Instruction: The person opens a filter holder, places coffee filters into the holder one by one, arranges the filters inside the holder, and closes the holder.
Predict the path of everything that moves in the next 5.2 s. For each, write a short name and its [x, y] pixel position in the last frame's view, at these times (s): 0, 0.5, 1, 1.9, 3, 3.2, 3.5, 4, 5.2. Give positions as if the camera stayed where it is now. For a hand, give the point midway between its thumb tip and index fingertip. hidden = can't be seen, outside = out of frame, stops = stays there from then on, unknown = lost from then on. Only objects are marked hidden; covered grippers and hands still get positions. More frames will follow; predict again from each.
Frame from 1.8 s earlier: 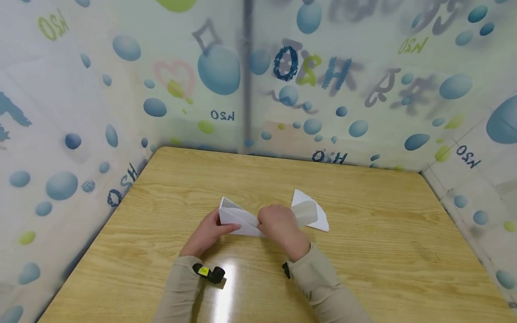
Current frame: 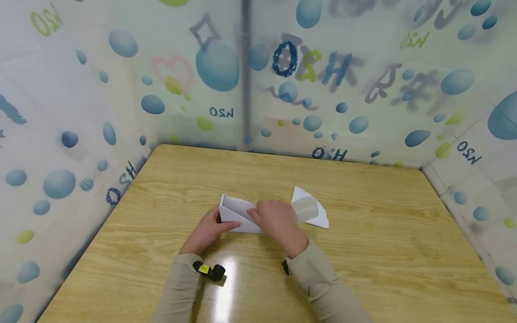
white paper coffee filter: [311, 208] [311, 208] [311, 208] [311, 208] [312, 206] [312, 204] [309, 200] [311, 186] [273, 173]
right hand: [251, 216] [248, 204] [285, 181] [314, 207] [317, 204] [318, 203] [319, 200] [320, 188] [287, 179]

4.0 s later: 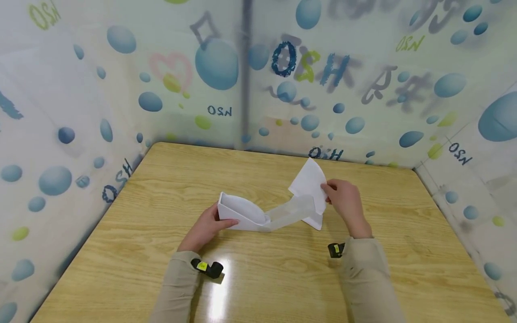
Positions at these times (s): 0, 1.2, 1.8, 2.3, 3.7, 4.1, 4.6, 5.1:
white paper coffee filter: [309, 184] [275, 170] [263, 176] [260, 178] [249, 198] [245, 204] [243, 205] [242, 207]
right hand: [318, 187] [286, 177] [274, 184] [272, 186] [262, 200] [254, 205] [251, 207] [249, 210]

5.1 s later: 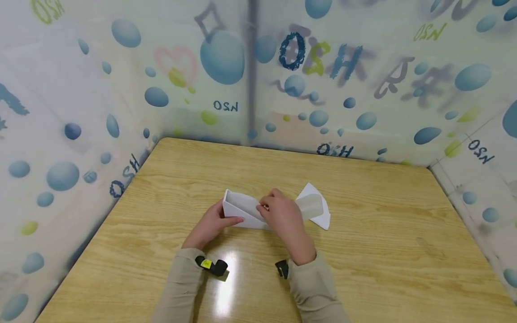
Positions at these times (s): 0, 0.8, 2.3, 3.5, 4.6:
right hand: [254, 208] [255, 204] [251, 201] [304, 176] [317, 196]

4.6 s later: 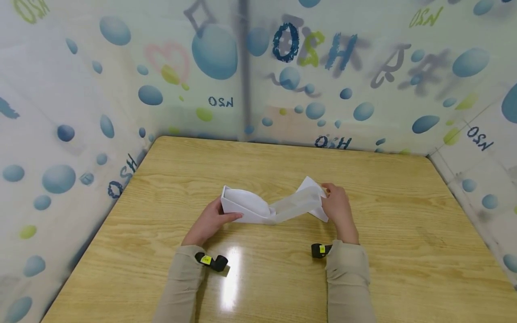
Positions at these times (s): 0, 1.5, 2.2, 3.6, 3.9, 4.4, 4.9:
white paper coffee filter: [311, 197] hidden [307, 192] [313, 169] [318, 162] [321, 157] [318, 155]

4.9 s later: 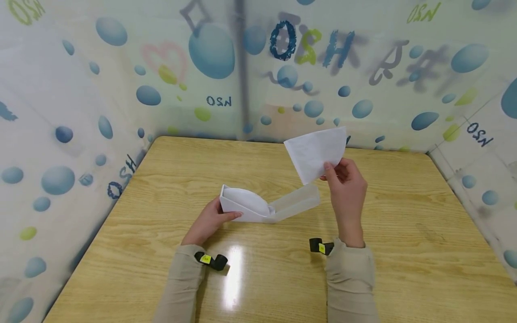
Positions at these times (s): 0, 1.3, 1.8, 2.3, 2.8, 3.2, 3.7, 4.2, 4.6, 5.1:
white paper coffee filter: [316, 153] [284, 164] [274, 169] [267, 175] [260, 185] [258, 187] [254, 193] [249, 195] [247, 196] [246, 199]
right hand: [324, 162] [296, 170] [286, 176] [279, 180] [274, 186] [273, 187] [267, 191] [260, 194] [257, 196] [253, 199]

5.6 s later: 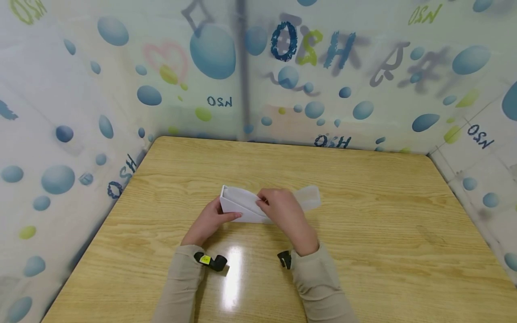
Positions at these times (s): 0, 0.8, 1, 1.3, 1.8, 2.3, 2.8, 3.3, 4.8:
right hand: [251, 202] [250, 205] [250, 206] [250, 205] [250, 201] [248, 196] [257, 185] [275, 175] [294, 169]

